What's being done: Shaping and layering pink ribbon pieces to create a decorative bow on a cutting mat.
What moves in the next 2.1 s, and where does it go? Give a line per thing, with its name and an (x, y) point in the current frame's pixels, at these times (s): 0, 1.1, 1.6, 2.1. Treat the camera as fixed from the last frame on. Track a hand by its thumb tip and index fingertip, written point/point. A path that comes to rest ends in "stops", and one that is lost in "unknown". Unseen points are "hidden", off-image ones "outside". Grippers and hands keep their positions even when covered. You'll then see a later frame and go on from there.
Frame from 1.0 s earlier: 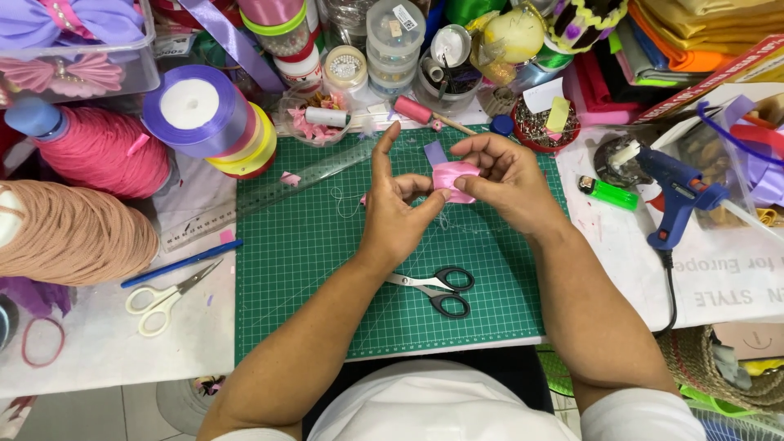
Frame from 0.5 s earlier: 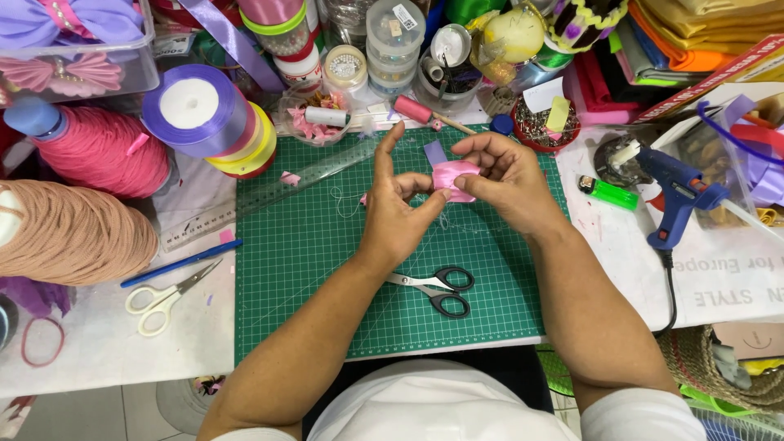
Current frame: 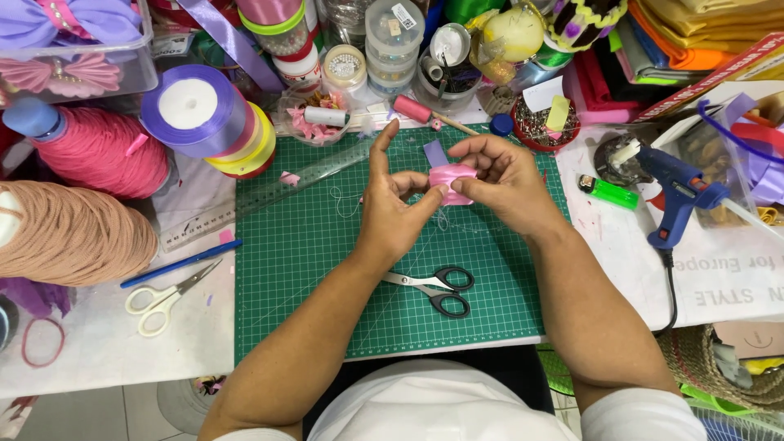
folded pink satin ribbon: (452, 184) (420, 153) stops
left hand: (444, 192)/(392, 123) (412, 162)/(345, 119) (413, 163)/(355, 126) (410, 161)/(358, 126)
right hand: (452, 188)/(450, 152) (447, 179)/(446, 171) (420, 192)/(421, 173) (441, 177)/(435, 178)

